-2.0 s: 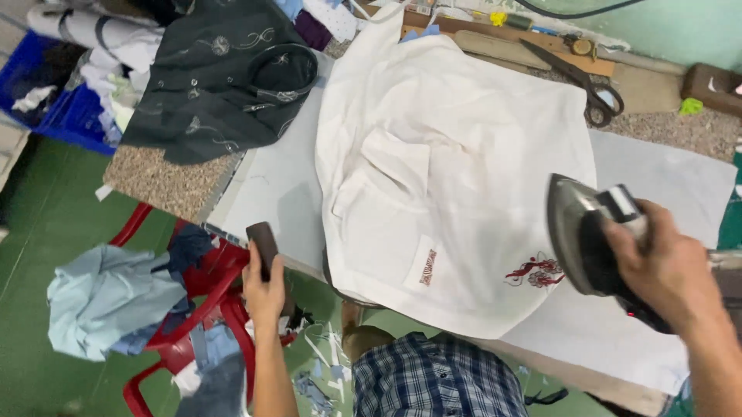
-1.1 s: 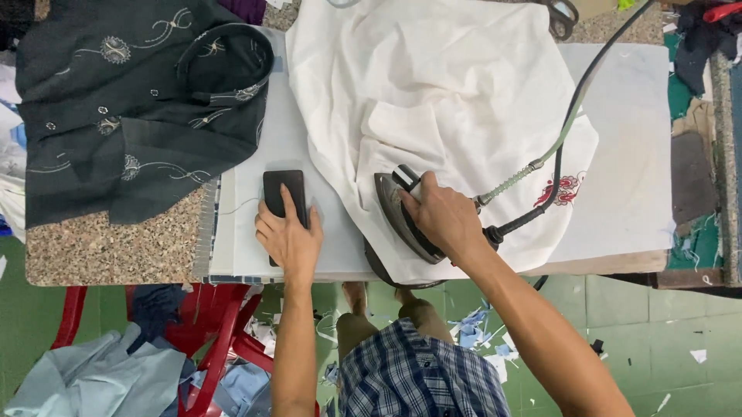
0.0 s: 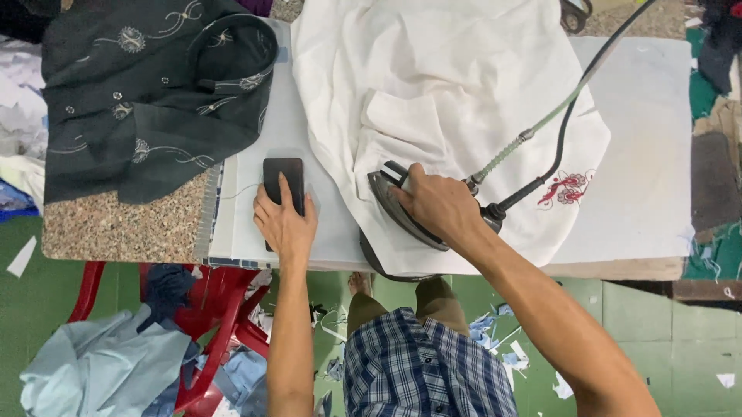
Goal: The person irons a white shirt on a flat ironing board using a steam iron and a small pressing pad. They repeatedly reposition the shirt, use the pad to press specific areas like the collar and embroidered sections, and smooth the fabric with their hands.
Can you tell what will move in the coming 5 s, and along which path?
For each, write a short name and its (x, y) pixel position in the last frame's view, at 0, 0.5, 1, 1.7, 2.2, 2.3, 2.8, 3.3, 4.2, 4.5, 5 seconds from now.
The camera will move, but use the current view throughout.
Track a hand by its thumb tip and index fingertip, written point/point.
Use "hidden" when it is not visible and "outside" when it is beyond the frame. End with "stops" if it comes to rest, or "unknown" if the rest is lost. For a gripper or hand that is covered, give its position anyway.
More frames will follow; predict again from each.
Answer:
steam iron: (420, 208) (444, 197) (461, 236) (470, 222) (634, 206) (659, 186) (677, 166) (671, 170) stops
white embroidered shirt: (444, 122) (449, 116) (450, 112) (453, 124) (445, 125) (445, 125) (445, 125) (445, 125) (482, 82) (445, 102) (450, 99)
round dark-rimmed pressing pad: (385, 268) hidden hidden hidden hidden hidden hidden hidden (435, 224) (499, 228) (499, 228)
left hand: (305, 193)/(279, 174) (382, 252)/(373, 264) (379, 251)/(373, 261) (377, 254)/(372, 266) (476, 225)/(444, 196) (489, 216)/(453, 188) (345, 215)/(299, 205) (331, 203)/(312, 190) (483, 98)/(474, 69) (401, 201)/(396, 180) (383, 186)/(378, 173)
right hand: (397, 193)/(421, 189) (422, 198)/(443, 184) (450, 257)/(458, 232) (458, 245)/(468, 226) (655, 186)/(666, 184) (690, 152)/(698, 164) (662, 199)/(721, 164) (459, 293)/(456, 291) (440, 237)/(428, 250) (414, 274)/(400, 283) (537, 158)/(549, 140)

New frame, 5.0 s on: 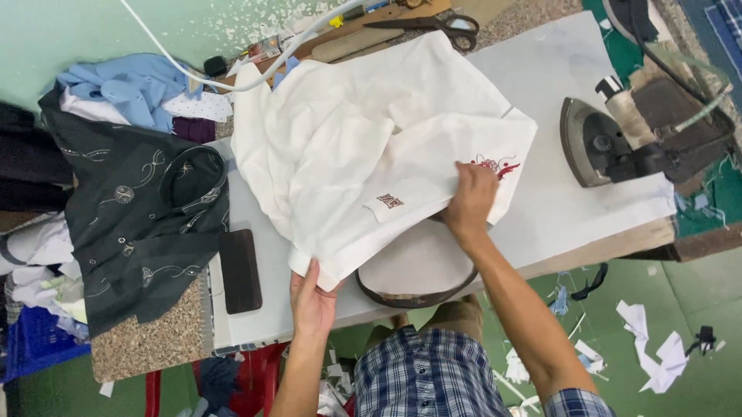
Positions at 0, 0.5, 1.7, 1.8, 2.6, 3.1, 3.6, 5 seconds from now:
steam iron: (609, 139) (609, 139) (609, 139) (602, 139) (444, 222) (391, 241) (393, 221) (440, 228)
white embroidered shirt: (377, 151) (397, 152) (386, 175) stops
left hand: (312, 256)/(311, 245) (289, 255)/(276, 247) (424, 265)/(396, 237) (427, 271)/(401, 243) (382, 275)/(352, 266) (376, 271)/(347, 264) (379, 273)/(346, 270) (418, 269)/(378, 231)
right hand: (457, 180)/(456, 164) (541, 213)/(524, 208) (598, 168)/(647, 131) (621, 161)/(645, 131) (435, 228)/(437, 198) (367, 244)/(377, 223) (368, 223)/(380, 208) (418, 215)/(437, 212)

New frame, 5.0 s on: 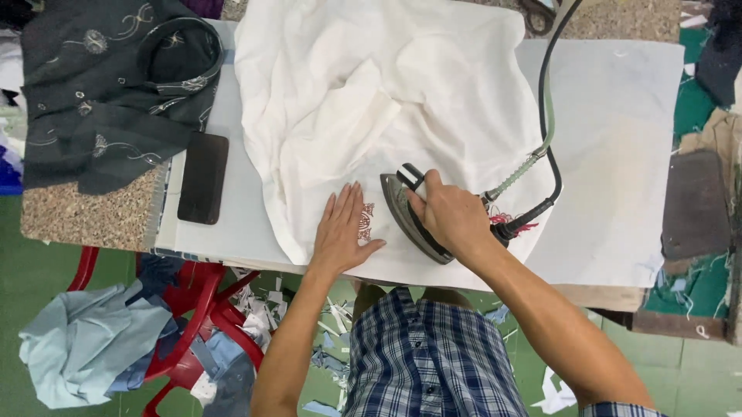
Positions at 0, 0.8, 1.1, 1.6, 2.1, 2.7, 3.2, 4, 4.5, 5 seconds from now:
steam iron: (427, 215) (629, 191) (626, 197) (496, 199) (386, 231) (391, 227) (391, 210) (428, 203) (602, 214) (616, 209)
left hand: (388, 244)/(363, 191) (456, 274)/(427, 228) (376, 283)/(340, 262) (371, 273)/(335, 256) (415, 268)/(335, 251) (416, 265)/(349, 253) (440, 272)/(400, 244) (436, 273)/(398, 249) (450, 226)/(415, 190) (286, 217)/(252, 209)
right hand: (410, 195)/(431, 198) (638, 206)/(672, 182) (629, 191)/(666, 175) (490, 210)/(493, 173) (364, 244)/(367, 216) (367, 241)/(375, 218) (367, 217)/(377, 196) (404, 201)/(419, 185) (613, 190)/(638, 184) (569, 216)/(609, 197)

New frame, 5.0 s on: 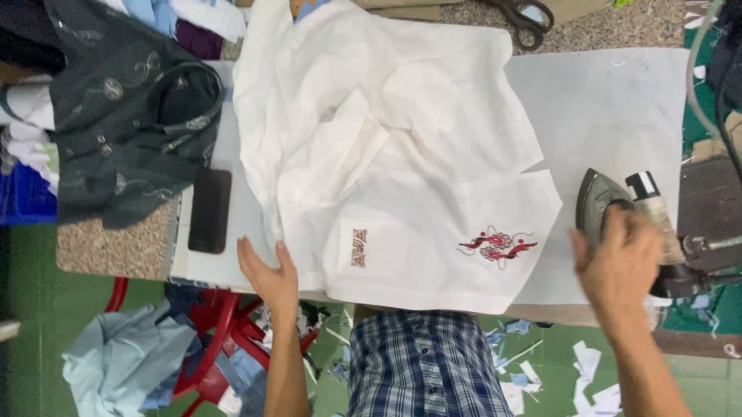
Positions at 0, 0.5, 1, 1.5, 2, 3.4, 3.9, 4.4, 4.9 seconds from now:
steam iron: (620, 226) (628, 231) (628, 231) (628, 231) (628, 231) (628, 231) (628, 231) (628, 230) (481, 222)
white embroidered shirt: (388, 160) (384, 163) (385, 147) (386, 143) (386, 143) (381, 178) (387, 178) (391, 172) (380, 175)
round dark-rimmed pressing pad: hidden (393, 310) (374, 264) (359, 283) (359, 283) hidden hidden hidden hidden
left hand: (284, 244)/(252, 237) (273, 242)/(281, 226) (287, 189)/(285, 169) (247, 211)/(246, 197) (289, 224)/(299, 215) (359, 271)/(352, 227) (379, 262)/(368, 224) (464, 295)/(445, 258) (348, 270)/(302, 239)
right hand: (565, 236)/(607, 217) (413, 309)/(425, 304) (399, 289)/(432, 271) (460, 218)/(474, 227) (449, 244)/(432, 253) (386, 234)/(396, 206) (553, 257)/(586, 241) (628, 211)/(632, 217) (482, 235)/(490, 193)

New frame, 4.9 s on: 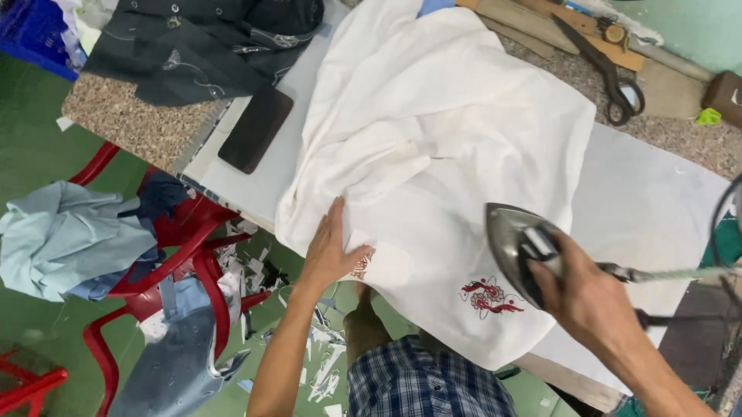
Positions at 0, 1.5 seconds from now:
steam iron: (536, 257) (402, 231)
left hand: (371, 249)/(340, 201) (328, 235)/(290, 181)
right hand: (533, 270)/(550, 236) (373, 244)/(398, 225)

